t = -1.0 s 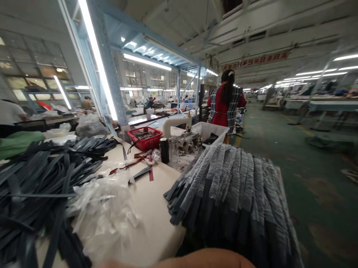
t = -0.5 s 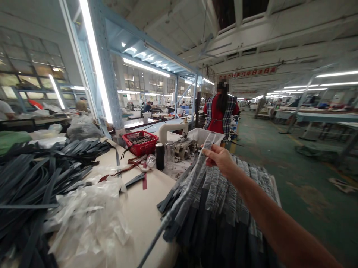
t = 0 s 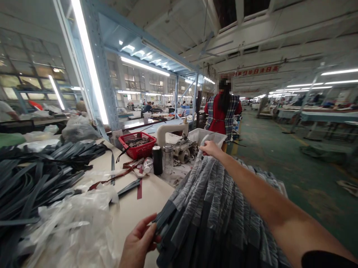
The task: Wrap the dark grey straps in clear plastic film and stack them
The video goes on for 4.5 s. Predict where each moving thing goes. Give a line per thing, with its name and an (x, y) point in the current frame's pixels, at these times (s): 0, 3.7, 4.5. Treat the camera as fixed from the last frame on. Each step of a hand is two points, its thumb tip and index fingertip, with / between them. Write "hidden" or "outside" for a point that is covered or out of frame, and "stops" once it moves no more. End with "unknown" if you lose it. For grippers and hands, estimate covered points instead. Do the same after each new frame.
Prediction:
left hand: (157, 221)/(156, 216) outside outside

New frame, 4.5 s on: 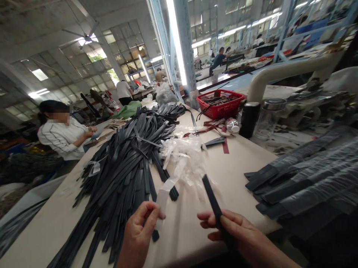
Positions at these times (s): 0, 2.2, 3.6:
dark grey strap: (221, 221) (176, 234) outside
clear plastic film sleeve: (171, 182) hidden outside
left hand: (158, 207)/(160, 214) outside outside
right hand: (216, 212)/(206, 220) (157, 209)/(162, 226) outside

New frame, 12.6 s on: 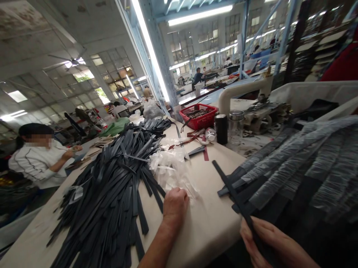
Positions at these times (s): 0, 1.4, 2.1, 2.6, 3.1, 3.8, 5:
dark grey strap: (244, 214) (157, 229) (169, 210) outside outside outside outside
clear plastic film sleeve: (176, 183) (156, 250) hidden hidden outside outside outside
left hand: (186, 196)/(188, 200) (154, 266)/(165, 255) unknown
right hand: (248, 221)/(246, 243) (147, 229)/(147, 237) (162, 214)/(161, 209) outside outside outside outside

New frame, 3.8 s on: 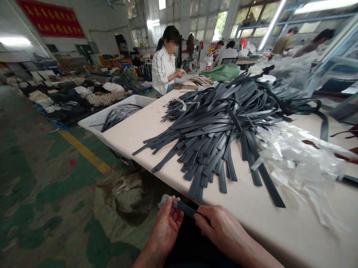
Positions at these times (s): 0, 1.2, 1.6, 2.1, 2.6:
dark grey strap: (192, 213) (205, 213) (209, 216) (209, 218) (220, 232)
clear plastic film sleeve: (165, 201) (162, 195) (173, 200) (178, 203) (177, 202)
left hand: (170, 200)/(172, 199) (177, 201)/(180, 199) (184, 203)/(187, 202) (189, 205)/(192, 204) (179, 202)/(182, 201)
right hand: (195, 213)/(200, 230) (211, 213)/(199, 194) (211, 214)/(200, 198) (214, 215)/(201, 200) unknown

